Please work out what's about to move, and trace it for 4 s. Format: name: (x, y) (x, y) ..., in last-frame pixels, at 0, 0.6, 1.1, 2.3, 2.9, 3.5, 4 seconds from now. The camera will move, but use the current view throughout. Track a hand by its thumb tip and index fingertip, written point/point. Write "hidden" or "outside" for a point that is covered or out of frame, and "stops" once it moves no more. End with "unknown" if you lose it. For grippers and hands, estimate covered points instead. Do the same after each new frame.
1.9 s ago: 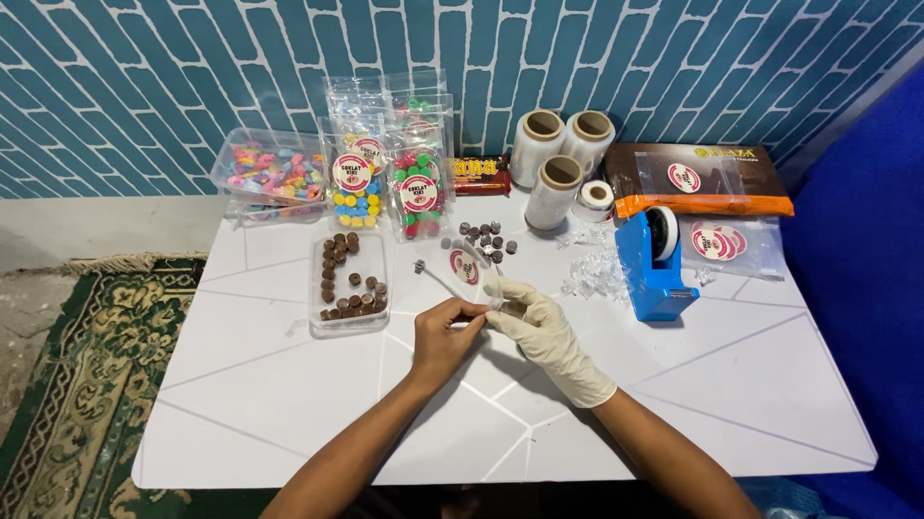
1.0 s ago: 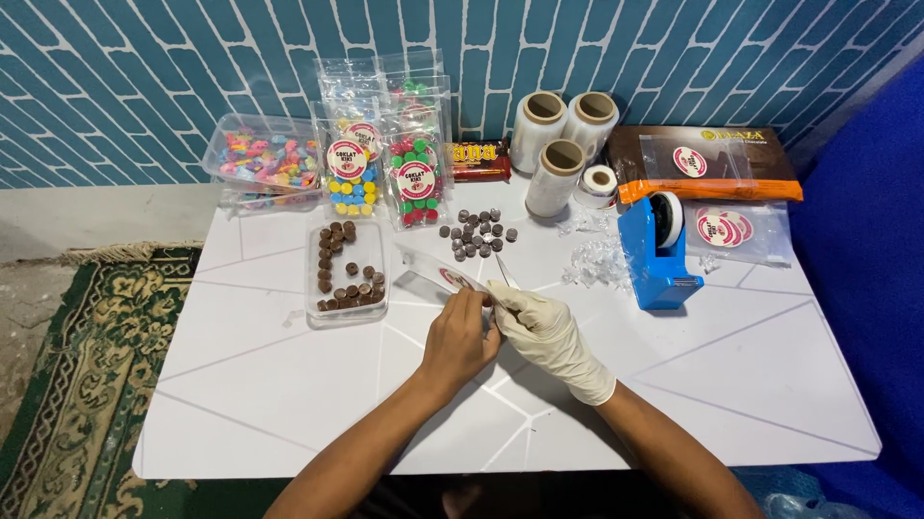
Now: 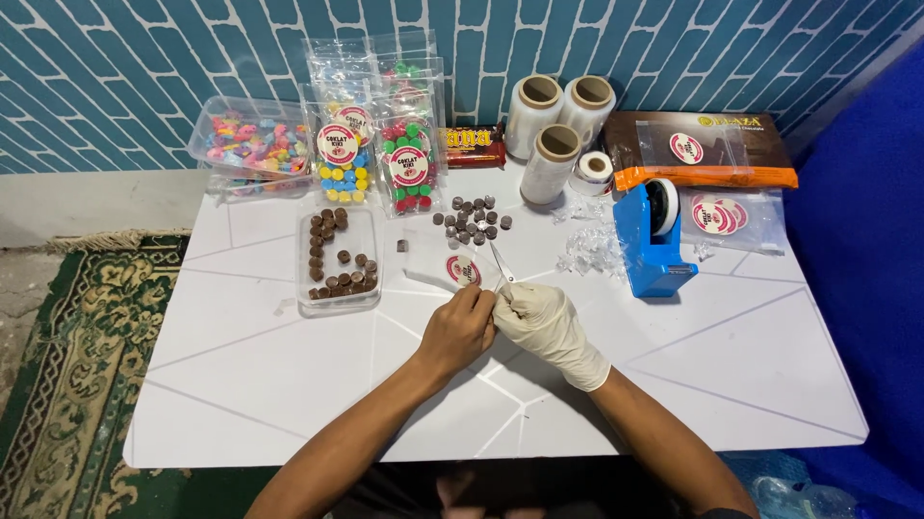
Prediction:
left hand: (488, 315)/(488, 305) (485, 315)/(485, 304) (490, 305)/(481, 301) (485, 295)/(492, 298) (485, 299)/(495, 298) (483, 294)/(474, 292) (475, 295)/(464, 268)
right hand: (499, 302)/(506, 306) (496, 302)/(508, 311) (494, 298)/(495, 300) (491, 299)/(490, 298) (495, 294)/(490, 298) (505, 289)/(515, 297) (493, 307)/(488, 296)

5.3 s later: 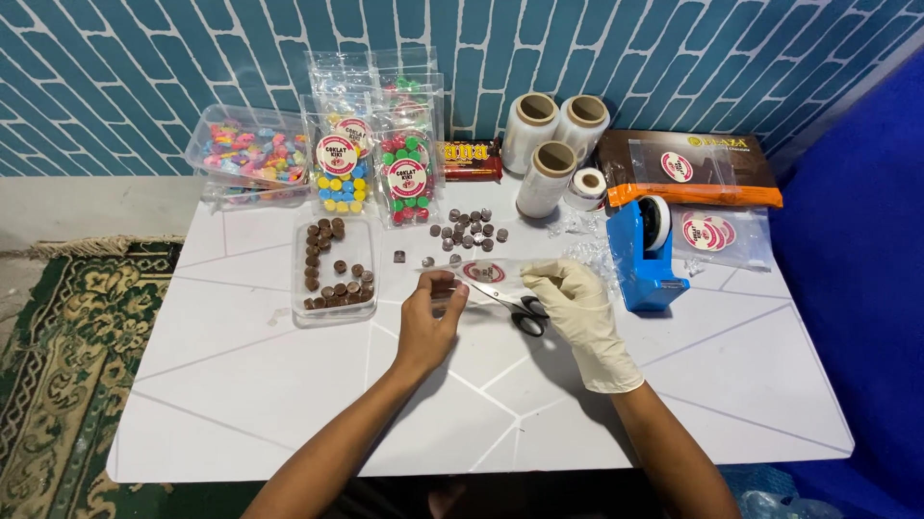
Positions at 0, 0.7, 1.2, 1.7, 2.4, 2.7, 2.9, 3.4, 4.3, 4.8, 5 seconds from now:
clear plastic pouch with round sticker: (482, 272) (476, 273) (455, 297) (445, 298) (446, 296) (447, 292) (446, 289) (447, 289) (320, 238) stops
black-handled scissors: (504, 300) (504, 300) hidden hidden hidden hidden hidden hidden (475, 305) (502, 316) (517, 321)
left hand: (464, 291)/(451, 281) (423, 270)/(404, 255) (443, 279)/(435, 255) (432, 274)/(417, 250) (422, 275)/(427, 254) (405, 264)/(418, 250) (406, 265)/(412, 249) (471, 314)/(462, 267) (319, 240)/(328, 235) (343, 238)/(324, 218) (345, 241)/(321, 217)
right hand: (531, 276)/(528, 272) (523, 286)/(516, 277) (514, 323)/(485, 301) (479, 332)/(468, 308) (473, 347)/(472, 302) (480, 345)/(479, 302) (481, 342)/(483, 300) (485, 345)/(480, 298) (494, 320)/(498, 302) (442, 303)/(437, 269) (390, 304)/(370, 259)

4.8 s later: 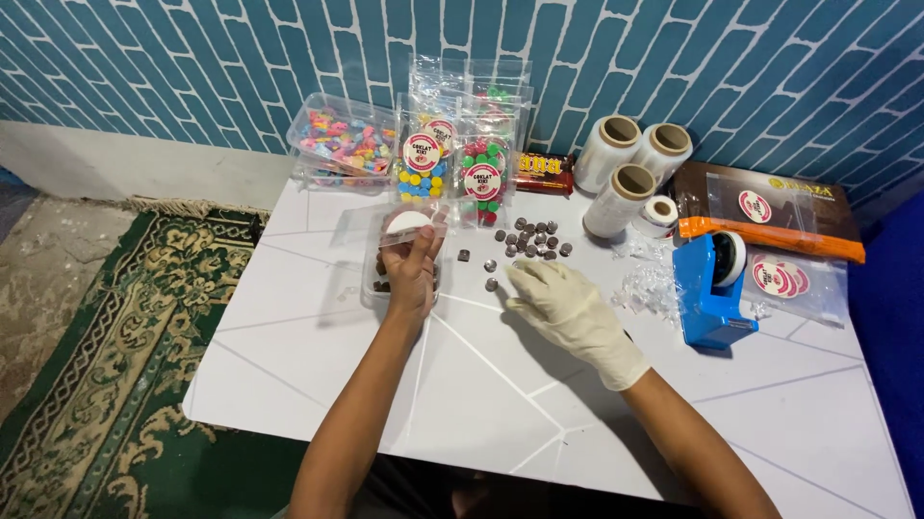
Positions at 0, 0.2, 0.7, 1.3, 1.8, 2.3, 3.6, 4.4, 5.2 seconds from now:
clear plastic pouch with round sticker: (406, 226) (405, 227) (410, 226) (410, 226) (414, 228) (458, 250) (512, 295) (520, 303) (527, 300)
black-handled scissors: (620, 323) (645, 330) stops
bunch of wrapped chocolates: (533, 239) (533, 241) (530, 240) (526, 237) (544, 240) (562, 243) (577, 258) stops
left hand: (425, 229)/(408, 208) (427, 232)/(406, 207) (431, 233)/(412, 207) (429, 233)/(413, 208) (434, 234)/(418, 208) (478, 264)/(462, 227) (533, 306)/(524, 290) (506, 283)/(513, 274) (546, 323)/(534, 277)
right hand: (512, 303)/(512, 270) (461, 297)/(450, 252) (500, 276)/(503, 236) (498, 265)/(497, 230) (508, 259)/(509, 225) (538, 268)/(539, 234) (559, 325)/(564, 302) (558, 336)/(553, 309) (569, 335)/(556, 314)

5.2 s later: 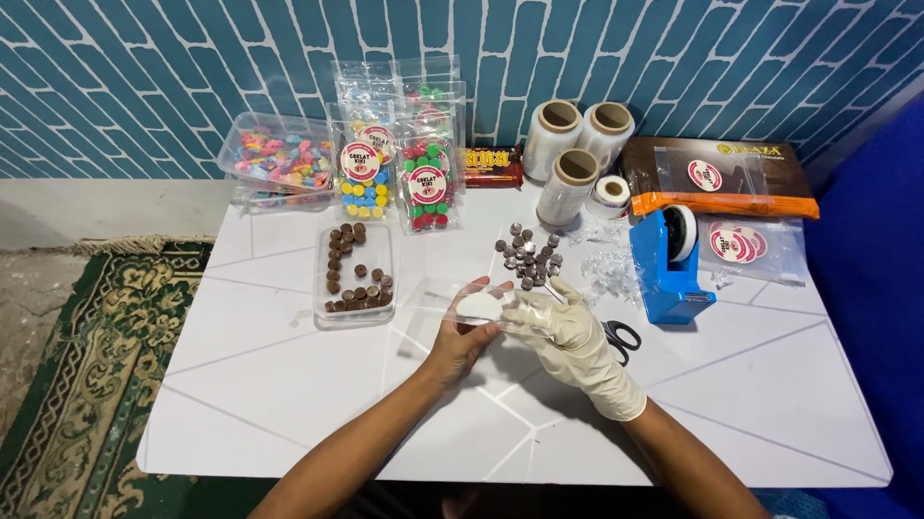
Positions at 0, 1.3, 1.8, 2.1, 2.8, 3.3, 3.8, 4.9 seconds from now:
clear plastic pouch with round sticker: (478, 306) (485, 305) (478, 309) (472, 308) (452, 285) (453, 286) (460, 299) (466, 307)
single wrapped chocolate: hidden hidden hidden hidden hidden (541, 277) (520, 300) (504, 302)
left hand: (499, 327)/(486, 279) (455, 295)/(464, 272) (498, 324)/(479, 281) (503, 326)/(485, 281) (484, 302)/(473, 266) (490, 307)/(475, 271) (501, 323)/(474, 272) (504, 340)/(485, 284)
right hand: (524, 336)/(507, 317) (527, 325)/(513, 317) (522, 329)/(501, 304) (508, 335)/(491, 305) (545, 292)/(543, 275) (540, 287)/(544, 279) (529, 301)/(520, 299) (539, 311)/(519, 295)

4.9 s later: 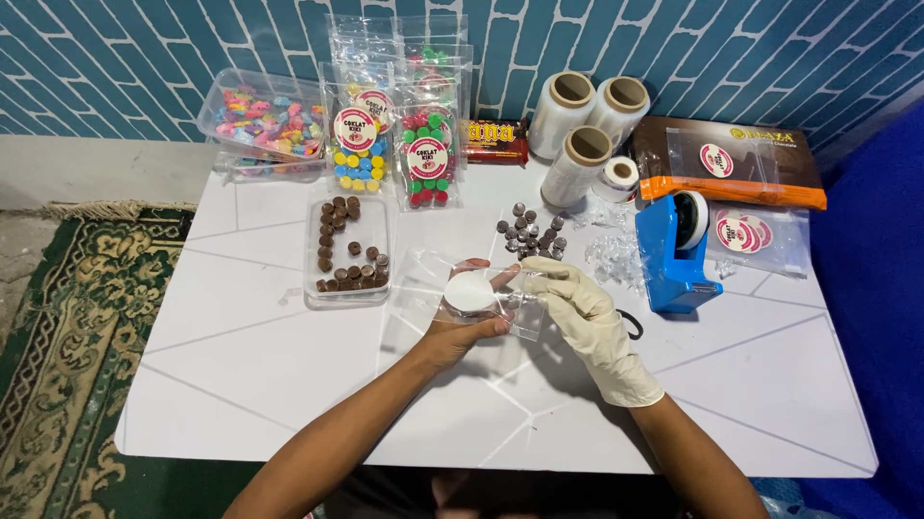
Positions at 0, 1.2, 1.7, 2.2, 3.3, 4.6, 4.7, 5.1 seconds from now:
clear plastic pouch with round sticker: (468, 293) (458, 304) (463, 299) (511, 284) (519, 278) (521, 272) (520, 275) (526, 265)
single wrapped chocolate: (508, 288) (485, 313) (492, 315) (531, 298) (475, 263) (476, 269) (476, 273) (480, 265)
left hand: (507, 328)/(488, 268) (499, 366)/(491, 275) (505, 358)/(492, 263) (427, 252)/(470, 241) (451, 259)/(478, 258) (446, 253)/(464, 231) (453, 258)/(466, 238) (454, 257)/(466, 242)
right hand: (544, 299)/(524, 282) (511, 355)/(506, 338) (511, 349)/(511, 326) (554, 322)/(558, 309) (557, 324)/(565, 315) (554, 321)/(558, 311) (560, 316)/(565, 307) (573, 292)/(571, 275)

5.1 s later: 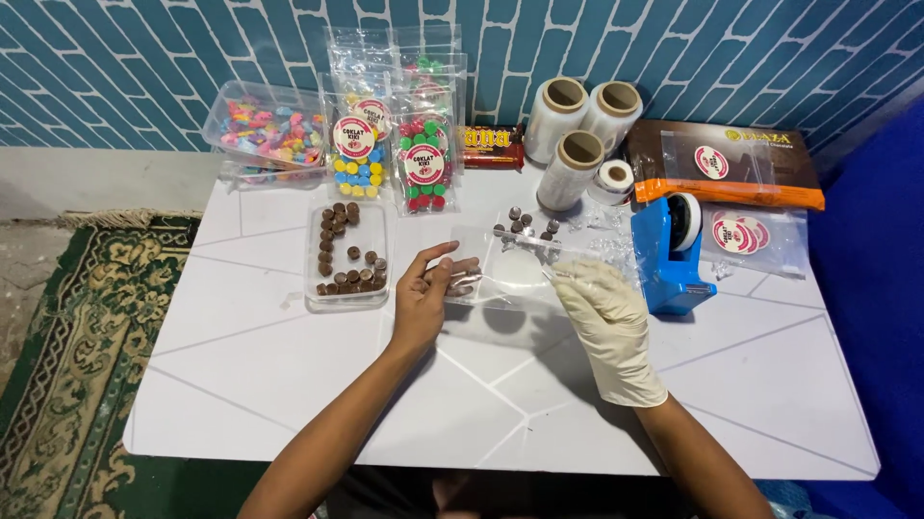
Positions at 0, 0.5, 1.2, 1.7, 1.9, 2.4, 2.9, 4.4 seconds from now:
single wrapped chocolate: (471, 268) (482, 272) (479, 282) (482, 284) (486, 283) (482, 285) stops
left hand: (446, 261)/(458, 246) (460, 273)/(462, 259) (471, 285)/(477, 266) (473, 284)/(476, 264) (473, 283)/(478, 265) (472, 276)/(476, 272) (462, 269)/(480, 268) (470, 279)/(483, 273)
right hand: (561, 294)/(558, 276) (563, 308)/(562, 300) (566, 314)/(563, 305) (559, 314)/(552, 306) (556, 318)/(550, 314) (566, 306)/(561, 286) (572, 299)/(563, 286) (576, 296)/(571, 280)

